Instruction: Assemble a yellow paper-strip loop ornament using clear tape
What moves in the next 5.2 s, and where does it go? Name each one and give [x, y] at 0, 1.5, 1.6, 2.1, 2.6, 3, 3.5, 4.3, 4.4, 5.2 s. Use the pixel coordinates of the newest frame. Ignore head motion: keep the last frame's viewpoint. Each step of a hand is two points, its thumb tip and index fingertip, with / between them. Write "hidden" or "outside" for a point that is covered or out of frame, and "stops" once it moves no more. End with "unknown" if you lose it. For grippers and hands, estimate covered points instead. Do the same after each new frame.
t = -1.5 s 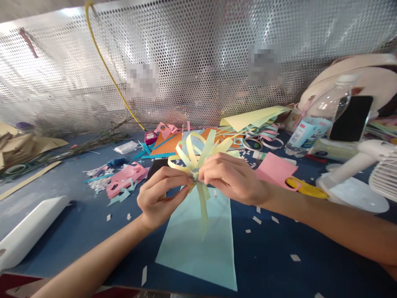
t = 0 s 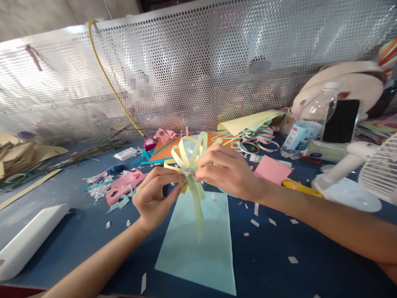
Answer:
yellow paper-strip loop ornament: [194, 159] [194, 159] [194, 159] [196, 160] [203, 144] [210, 135] [189, 153] [197, 172] stops
yellow utility knife: [301, 189] [301, 189] [301, 189] [301, 189] [302, 189] [302, 189] [303, 189] [305, 174] [308, 172] [205, 200]
left hand: [182, 182]/[183, 181] [184, 184]/[185, 183] [185, 184]/[186, 184] [190, 186]/[189, 184] [191, 153]/[191, 146] [183, 132]/[186, 125] [169, 160]/[174, 155] [179, 181]/[180, 183] [179, 181]/[180, 184] [179, 185]/[178, 188]
right hand: [200, 173]/[199, 179] [198, 176]/[196, 177] [198, 175]/[197, 176] [195, 175]/[197, 175] [223, 147]/[211, 146] [275, 148]/[261, 132] [310, 183]/[294, 169] [309, 181]/[307, 154] [312, 184]/[304, 155] [223, 209]/[199, 200]

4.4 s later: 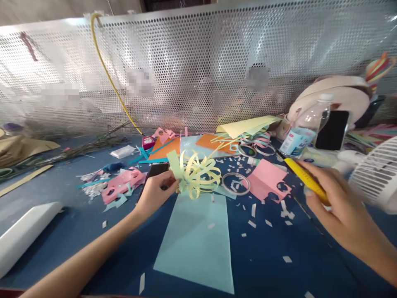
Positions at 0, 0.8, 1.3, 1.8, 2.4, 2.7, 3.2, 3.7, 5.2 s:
yellow paper-strip loop ornament: [198, 174] [198, 174] [197, 173] [204, 177] [208, 178] [206, 178] [205, 175] [213, 169] [204, 150]
yellow utility knife: [304, 176] [205, 200] [206, 201] [208, 199] [230, 207] [229, 200] [225, 202] [232, 200] [229, 215]
left hand: [180, 181]/[180, 184] [180, 185]/[179, 188] [182, 186]/[177, 194] [183, 188]/[179, 196] [183, 194]/[187, 195] [183, 194]/[186, 194] [180, 186]/[183, 176] [187, 173]/[191, 172] [159, 124]/[158, 123]
right hand: [307, 188]/[301, 160] [223, 209]/[200, 200] [228, 209]/[200, 202] [229, 207]/[200, 199] [242, 213]/[223, 201] [239, 207]/[225, 193] [230, 206]/[216, 195] [238, 206]/[225, 194] [232, 161]/[219, 164]

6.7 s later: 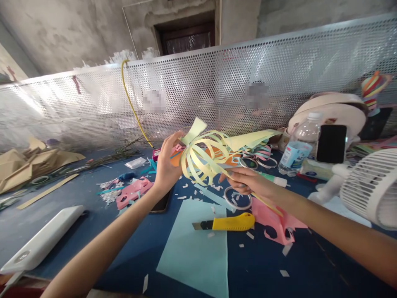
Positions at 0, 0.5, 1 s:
left hand: [192, 156]/[184, 134] [186, 146]/[189, 136] [191, 151]/[183, 131]

